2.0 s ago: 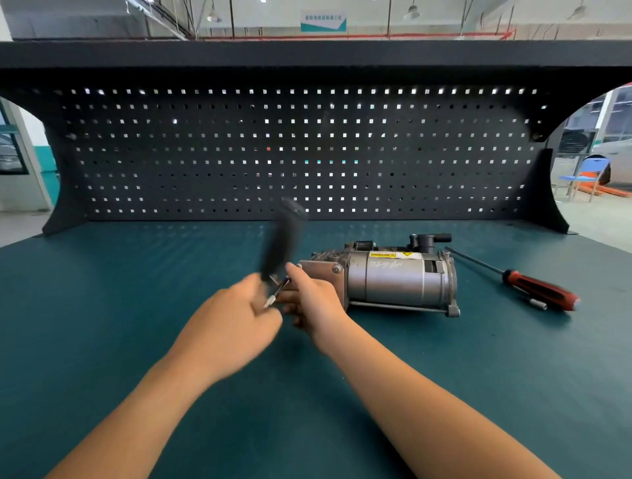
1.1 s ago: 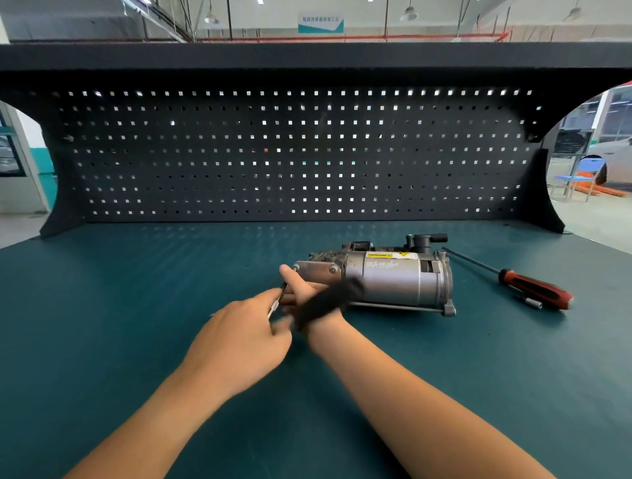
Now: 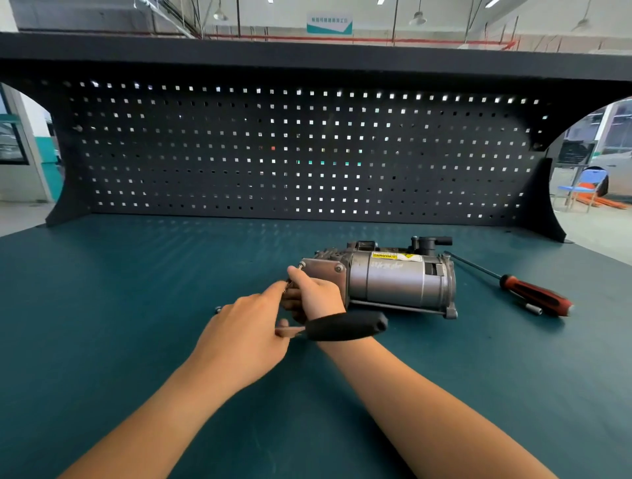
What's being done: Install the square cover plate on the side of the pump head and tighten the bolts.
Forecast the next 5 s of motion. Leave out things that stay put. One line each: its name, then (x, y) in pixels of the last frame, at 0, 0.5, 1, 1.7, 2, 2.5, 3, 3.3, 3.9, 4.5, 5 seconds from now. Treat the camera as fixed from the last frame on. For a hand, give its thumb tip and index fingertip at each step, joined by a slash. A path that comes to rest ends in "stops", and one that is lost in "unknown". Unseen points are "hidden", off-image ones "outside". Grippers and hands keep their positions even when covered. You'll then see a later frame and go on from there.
ratchet wrench with black handle and extension: (298, 331) (194, 280) (310, 340) (231, 271) (242, 279) (256, 296) (262, 310) (267, 318) (256, 309) (258, 316) (262, 300)
left hand: (285, 303)/(292, 267) (264, 273)/(290, 284) (288, 310)/(297, 279) (273, 299)/(297, 300) (276, 311)/(299, 289) (279, 318)/(302, 285) (286, 335)/(318, 315) (301, 330)/(332, 309) (283, 329)/(318, 297) (284, 338)/(318, 340) (311, 349)/(345, 349)
right hand: (282, 272)/(282, 289) (283, 266)/(279, 279) (286, 266)/(286, 283) (287, 266)/(286, 284) (282, 270)/(281, 285) (285, 275)/(281, 285) (286, 274)/(278, 292) (288, 273)/(274, 293) (317, 261)/(320, 299) (377, 270)/(389, 252) (378, 269)/(388, 250)

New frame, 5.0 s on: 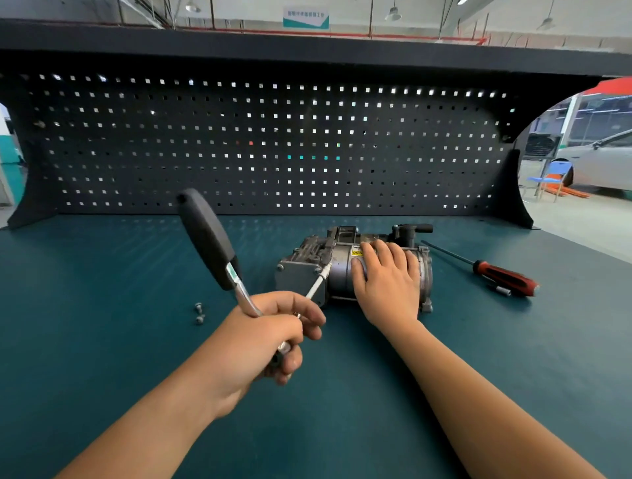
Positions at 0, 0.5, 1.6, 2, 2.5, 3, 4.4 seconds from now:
ratchet wrench with black handle and extension: (238, 289) (230, 289) (141, 310) (135, 309) stops
silver compressor pump with square cover plate: (353, 269) (353, 269) (353, 269) (355, 264) (355, 262) (357, 268) (332, 279)
left hand: (290, 337)/(322, 334) (280, 338)/(307, 336) (125, 318)/(102, 319) (130, 287)/(92, 278) (317, 285)/(320, 291) (357, 268)/(347, 284) (334, 258)/(314, 273)
right hand: (357, 259)/(366, 240) (355, 258)/(364, 239) (358, 258)/(362, 232) (402, 278)/(421, 261) (395, 283)/(417, 264) (406, 263)/(412, 279) (393, 245)/(402, 227)

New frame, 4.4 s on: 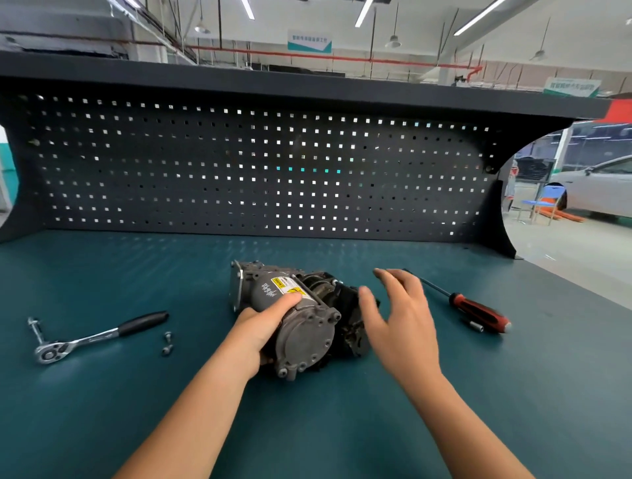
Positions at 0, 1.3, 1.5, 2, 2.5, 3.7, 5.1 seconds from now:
silver compressor pump with square cover plate: (296, 316) (328, 286) (334, 283) (366, 294) (395, 300) (350, 307) (303, 298)
left hand: (303, 292)/(287, 303) (329, 274)/(318, 273) (345, 273)/(331, 261) (370, 302)/(388, 240) (385, 324)/(405, 239) (309, 345)/(324, 281) (249, 298)/(262, 284)
right hand: (358, 283)/(370, 265) (319, 361)/(352, 318) (324, 389)/(359, 359) (442, 245)/(437, 241) (482, 238)/(468, 264) (415, 293)/(425, 267) (339, 317)/(357, 277)

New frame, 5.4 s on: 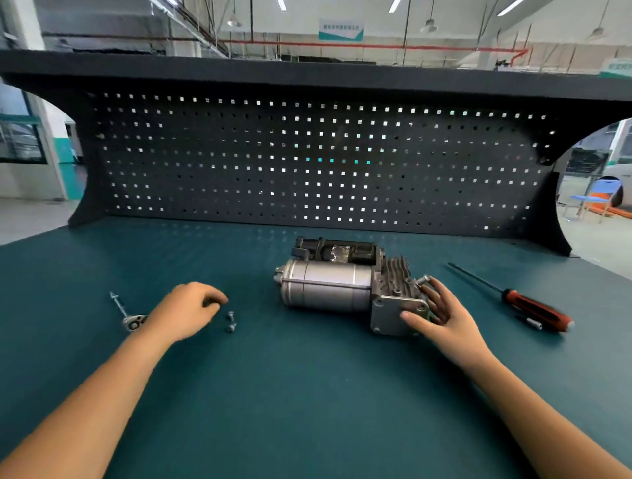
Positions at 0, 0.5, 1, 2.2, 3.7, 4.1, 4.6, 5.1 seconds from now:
ratchet wrench with black handle and extension: (136, 322) (136, 322) (136, 322) (136, 322) (169, 272) (244, 301) (271, 327) (282, 340)
small silver bolt: (230, 316) (248, 285) (358, 326) hidden (390, 298) stops
left hand: (213, 303)/(226, 300) (251, 291)/(242, 292) (339, 346)/(353, 322) (249, 293)/(252, 293) (150, 230)/(151, 260) (244, 251)/(238, 282) (278, 282)/(282, 312) (290, 298)/(311, 319)
right hand: (400, 317)/(419, 274) (417, 282)/(424, 276) (358, 321)/(354, 331) (372, 299)/(386, 306) (309, 319)/(308, 347) (349, 293)/(336, 296) (368, 306)/(363, 307) (374, 306)/(369, 307)

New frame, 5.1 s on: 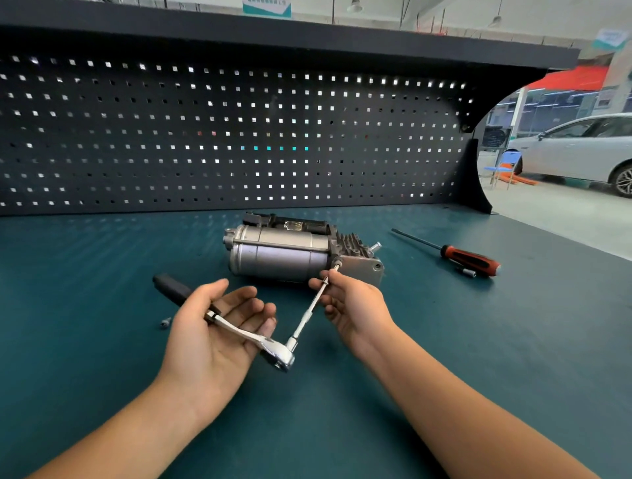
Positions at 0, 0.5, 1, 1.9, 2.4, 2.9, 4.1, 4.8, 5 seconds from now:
ratchet wrench with black handle and extension: (227, 325) (328, 288) (366, 361) (234, 291) (292, 327) (193, 324) (246, 293) (236, 309) (196, 321)
left hand: (229, 276)/(254, 294) (343, 248)/(325, 288) (385, 349)/(368, 322) (298, 310)/(306, 281) (268, 306)/(296, 274) (268, 311)/(287, 311) (294, 303)/(305, 300) (303, 305)/(310, 294) (283, 308)/(293, 307)
right hand: (324, 274)/(319, 276) (325, 265)/(327, 288) (318, 265)/(328, 292) (319, 266)/(305, 290) (284, 261)/(280, 288) (280, 268)/(270, 286) (285, 267)/(286, 283) (279, 271)/(279, 286) (281, 267)/(273, 282)

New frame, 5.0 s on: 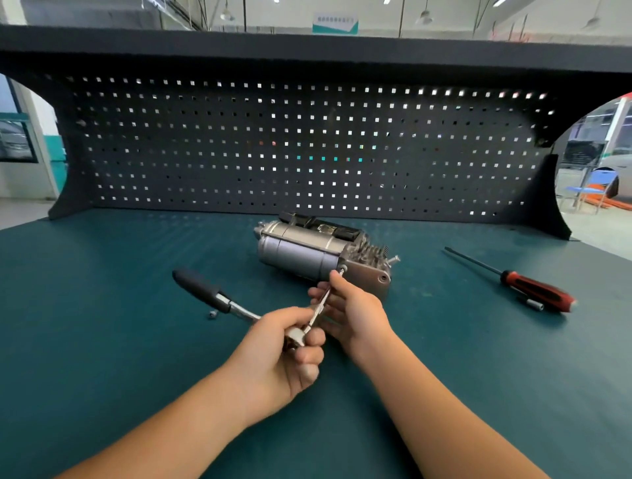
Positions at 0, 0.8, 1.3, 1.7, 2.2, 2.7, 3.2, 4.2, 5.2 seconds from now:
ratchet wrench with black handle and extension: (240, 310) (265, 299) (252, 306) (352, 361) (323, 338) (256, 275) (237, 303) (331, 341) (259, 278)
left hand: (322, 312)/(331, 312) (309, 308)/(321, 306) (317, 292)/(346, 315) (342, 331)/(322, 296) (315, 319)/(319, 304) (294, 314)/(310, 303) (306, 297)/(316, 307) (310, 315)/(310, 295) (318, 287)/(341, 306)
right hand: (324, 272)/(315, 286) (327, 273)/(311, 291) (332, 272)/(321, 288) (323, 272)/(326, 299) (322, 271)/(323, 301) (326, 271)/(320, 300) (328, 270)/(316, 289) (325, 270)/(327, 294) (327, 273)/(322, 284)

